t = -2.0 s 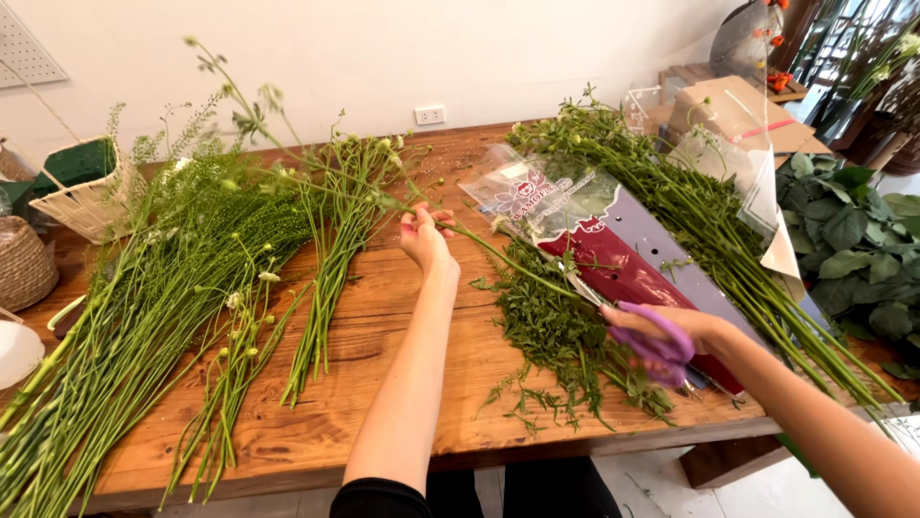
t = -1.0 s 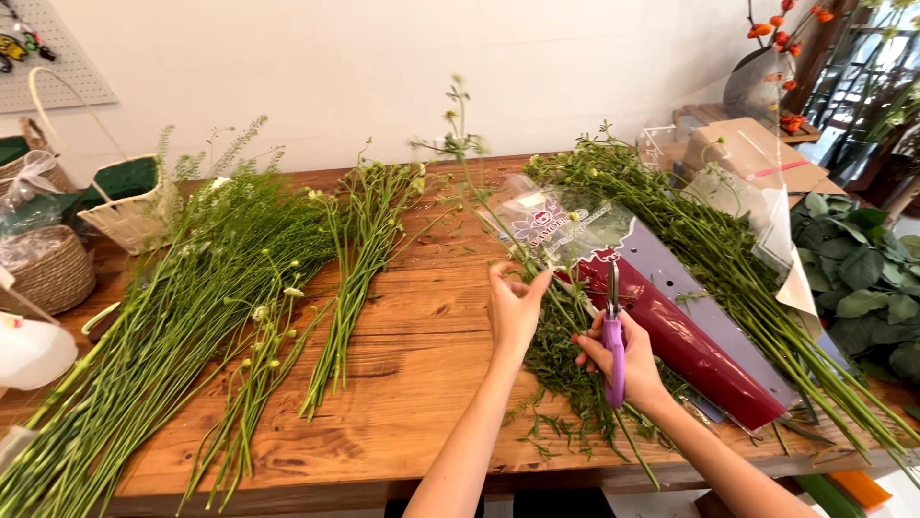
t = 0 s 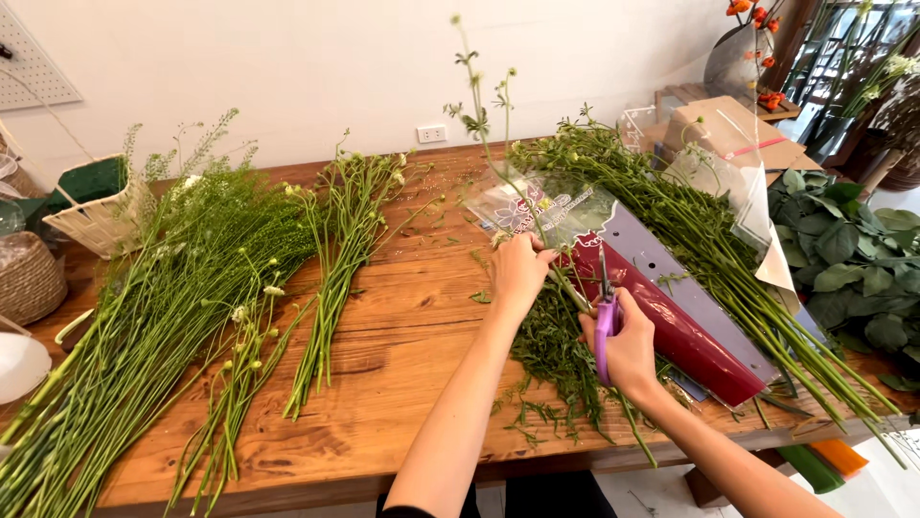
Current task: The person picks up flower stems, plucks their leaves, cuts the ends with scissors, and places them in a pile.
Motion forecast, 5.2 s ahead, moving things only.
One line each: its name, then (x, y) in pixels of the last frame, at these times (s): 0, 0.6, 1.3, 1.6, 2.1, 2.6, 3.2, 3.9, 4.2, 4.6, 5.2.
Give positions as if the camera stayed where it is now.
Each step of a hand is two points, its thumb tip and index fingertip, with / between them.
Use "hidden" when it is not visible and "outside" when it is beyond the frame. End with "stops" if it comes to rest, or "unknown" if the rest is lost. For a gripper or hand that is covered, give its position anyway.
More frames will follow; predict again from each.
purple-handled scissors: (605, 314) (629, 293) (593, 320) (601, 326) (622, 305) (622, 312) (634, 285) (643, 298) (638, 305) (627, 306) (650, 318)
branching flower stem with buds: (558, 273) (595, 278) (573, 287) (571, 286) (566, 290) (565, 293) (587, 286) (595, 293) (591, 297) (582, 299) (599, 299)
left hand: (559, 254)/(544, 253) (557, 255)/(553, 238) (581, 253)/(568, 256) (521, 222)/(518, 231) (558, 246)/(575, 245) (498, 236)/(521, 241) (596, 266)/(611, 275) (524, 272)/(528, 252) (527, 258)/(532, 258) (532, 260)/(540, 259) (488, 265)/(484, 255)
right hand: (580, 319)/(593, 309) (591, 301)/(602, 294) (579, 331)/(582, 321) (585, 332)/(586, 325) (583, 325)/(593, 314) (587, 337)/(594, 324) (591, 298)/(601, 285) (604, 307)/(621, 299) (600, 314)/(616, 303) (593, 315)/(609, 305) (614, 323)/(628, 315)

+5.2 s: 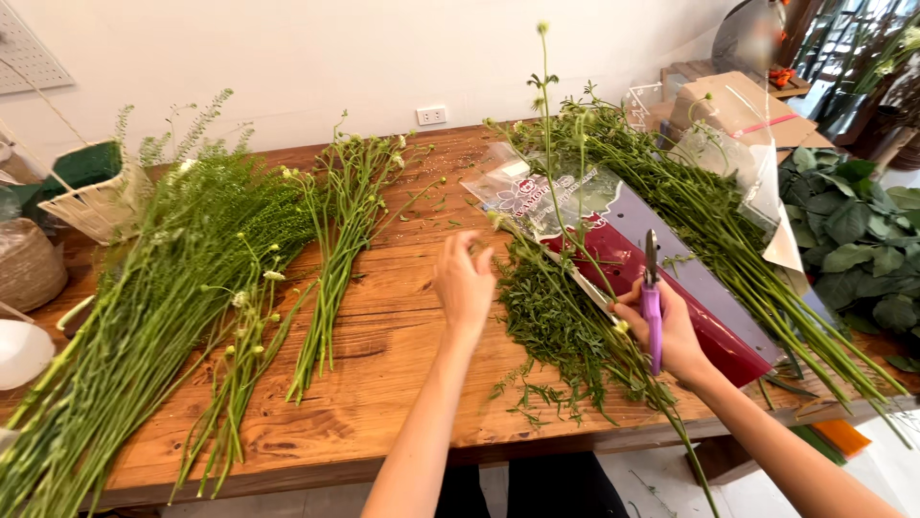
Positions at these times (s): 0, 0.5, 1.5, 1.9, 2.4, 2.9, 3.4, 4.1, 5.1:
purple-handled scissors: (651, 299) (632, 296) (612, 308) (594, 316) (596, 315) (619, 310) (634, 306) (634, 271) (604, 258)
branching flower stem with buds: (599, 281) (590, 282) (573, 285) (558, 277) (565, 273) (562, 278) (572, 278) (572, 284) (567, 266)
left hand: (487, 248)/(483, 237) (522, 285)/(511, 286) (507, 279)/(495, 283) (557, 243)/(516, 256) (557, 263)/(556, 272) (508, 240)/(513, 214) (559, 259)/(559, 256) (576, 250)/(579, 268) (540, 229)/(536, 241)
right hand: (615, 305)/(629, 296) (604, 304)/(615, 295) (583, 315)/(591, 305) (568, 325)/(576, 315) (566, 327)/(579, 316) (579, 319)/(596, 309) (592, 319)/(608, 311) (590, 278)/(597, 276) (570, 276)/(579, 263)

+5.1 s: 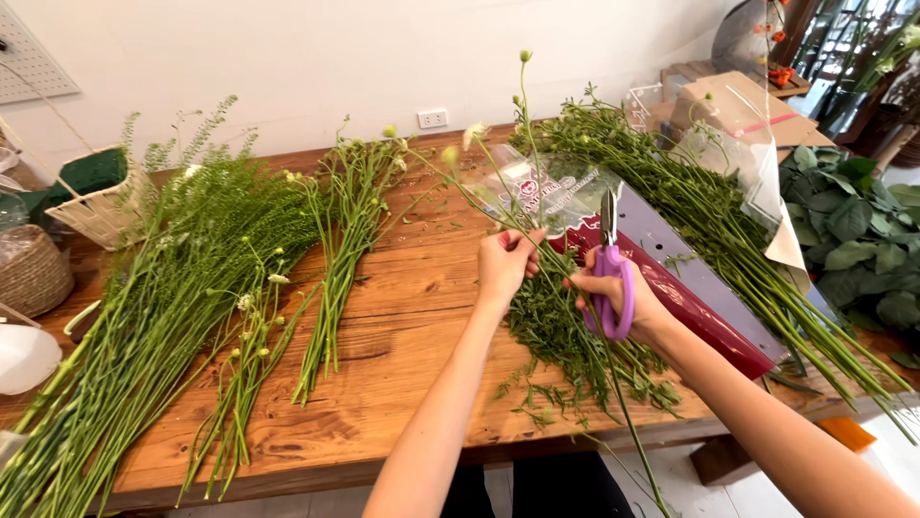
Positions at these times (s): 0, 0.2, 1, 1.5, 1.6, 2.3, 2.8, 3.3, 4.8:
left hand: (543, 233)/(540, 245) (544, 233)/(544, 249) (551, 231)/(534, 207) (553, 246)/(561, 250) (572, 250)/(573, 252) (500, 215)/(506, 189) (494, 222)/(500, 224) (522, 215)/(494, 203) (540, 247)/(539, 243)
right hand: (573, 280)/(583, 267) (568, 273)/(586, 260) (563, 274)/(584, 261) (564, 281)/(584, 269) (568, 275)/(584, 264) (572, 276)/(583, 265) (574, 277)/(590, 264) (577, 270)/(597, 261) (583, 247)/(577, 280)

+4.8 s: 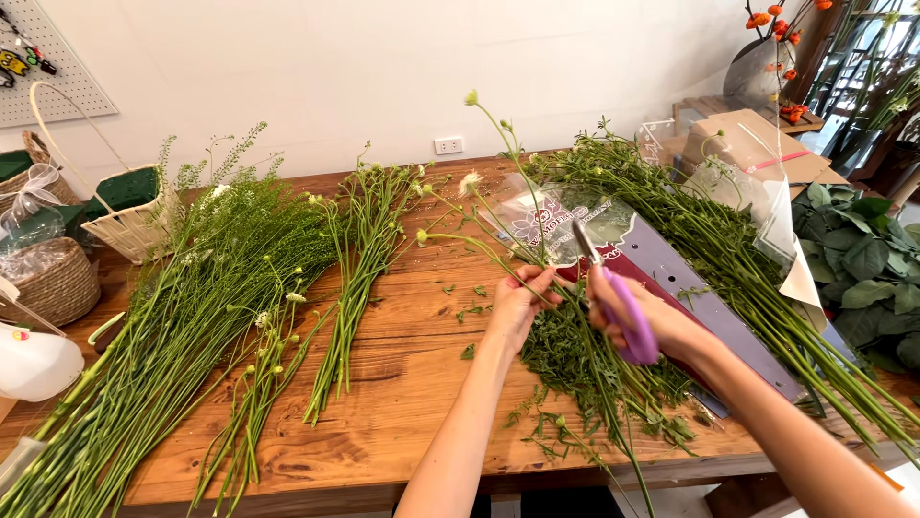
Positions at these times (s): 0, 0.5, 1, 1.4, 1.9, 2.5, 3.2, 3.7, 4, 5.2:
purple-handled scissors: (611, 288) (587, 297) (603, 279) (601, 279) (574, 283) (570, 287) (563, 285) (574, 291) stops
branching flower stem with buds: (568, 295) (563, 299) (566, 290) (565, 285) (548, 298) (554, 303) (546, 302) (557, 306) stops
left hand: (552, 273)/(551, 269) (559, 280)/(551, 270) (556, 275)/(553, 270) (559, 264)/(557, 265) (474, 210)/(459, 225) (476, 222)/(451, 226) (446, 208)/(444, 220) (487, 205)/(478, 182) (487, 190)/(470, 213) (462, 180)/(458, 192)
right hand: (595, 275)/(588, 307) (597, 248)/(564, 323) (582, 265)/(578, 293) (565, 294)/(582, 278) (541, 310)/(558, 292) (541, 313)/(555, 293) (535, 310)/(549, 291) (550, 320)/(562, 302) stops

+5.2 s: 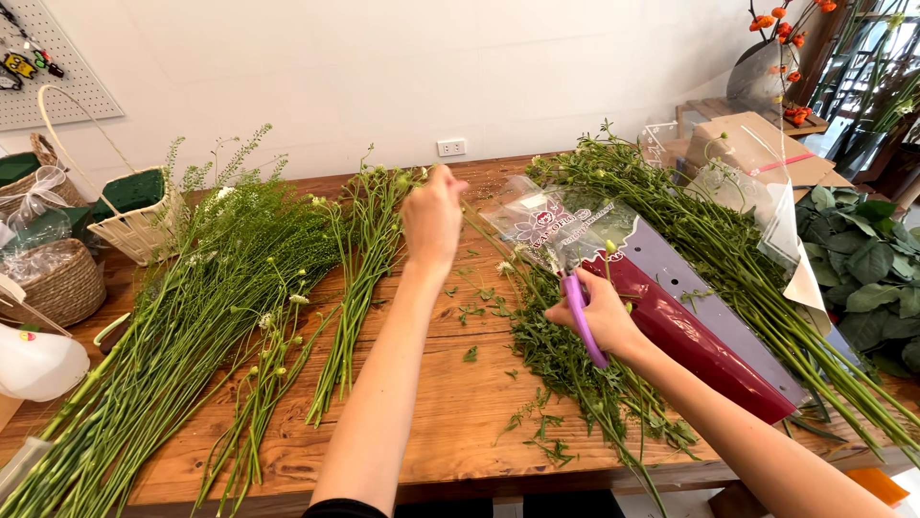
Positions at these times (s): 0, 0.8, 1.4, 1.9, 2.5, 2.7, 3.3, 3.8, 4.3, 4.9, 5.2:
purple-handled scissors: (574, 295) (593, 282) (615, 228) (608, 195) (585, 261) (589, 260) (610, 275) (589, 294) (611, 288) (765, 292) (758, 300)
branching flower stem with buds: (555, 308) (568, 298) (585, 269) (577, 301) (482, 272) (500, 271) (478, 258) (352, 231) (352, 270) (364, 254) (364, 254)
left hand: (465, 183)/(460, 195) (516, 273)/(509, 289) (603, 408)/(603, 394) (585, 290)/(587, 306) (480, 240)/(488, 256) (501, 245)/(508, 261) (489, 241)/(497, 257) (373, 233)/(375, 243) (356, 288)/(357, 284) (499, 273)/(499, 273) (499, 286)/(499, 287)
right hand: (547, 320)/(560, 301) (564, 305)/(579, 288) (572, 239)/(596, 233) (565, 201)/(578, 193) (547, 260)/(563, 261) (551, 261)/(570, 260) (580, 290)/(605, 280) (567, 317)/(577, 304) (595, 301)/(605, 290) (756, 309)/(767, 296) (756, 319)/(755, 298)

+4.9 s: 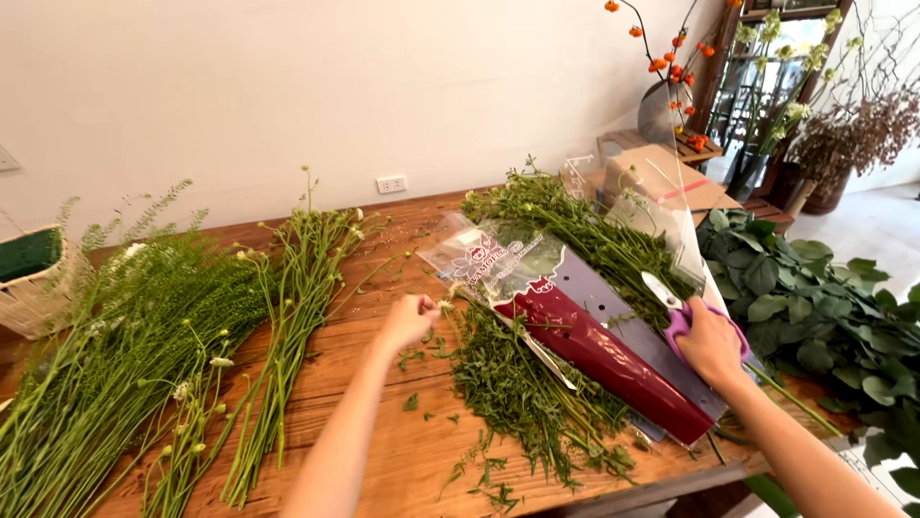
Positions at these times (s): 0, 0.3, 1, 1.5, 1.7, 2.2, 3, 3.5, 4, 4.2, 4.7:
purple-handled scissors: (683, 314) (678, 321) (675, 323) (700, 311) (688, 317) (674, 285) (617, 322) (638, 331) (649, 325) stops
long leafy flower stem: hidden hidden hidden hidden (665, 289) (620, 315) (508, 277) (387, 182) (261, 142) (190, 126) (90, 130)
left hand: (440, 316)/(440, 315) (440, 329)/(440, 329) (472, 332)/(474, 333) (470, 337)/(467, 344) (468, 337)/(468, 343) (479, 333)/(479, 336) (523, 260)/(530, 271) (387, 169)/(394, 185) (174, 130)/(208, 153) (57, 129)/(89, 131) outside
right hand: (677, 330)/(685, 317) (679, 339)/(676, 318) (677, 343)/(675, 323) (696, 317)/(704, 316) (688, 327)/(693, 330) (641, 303)/(648, 293) (581, 342)/(596, 299) (630, 344)/(632, 327) (644, 336)/(643, 307) (636, 336)/(651, 307) (637, 333)/(652, 306)

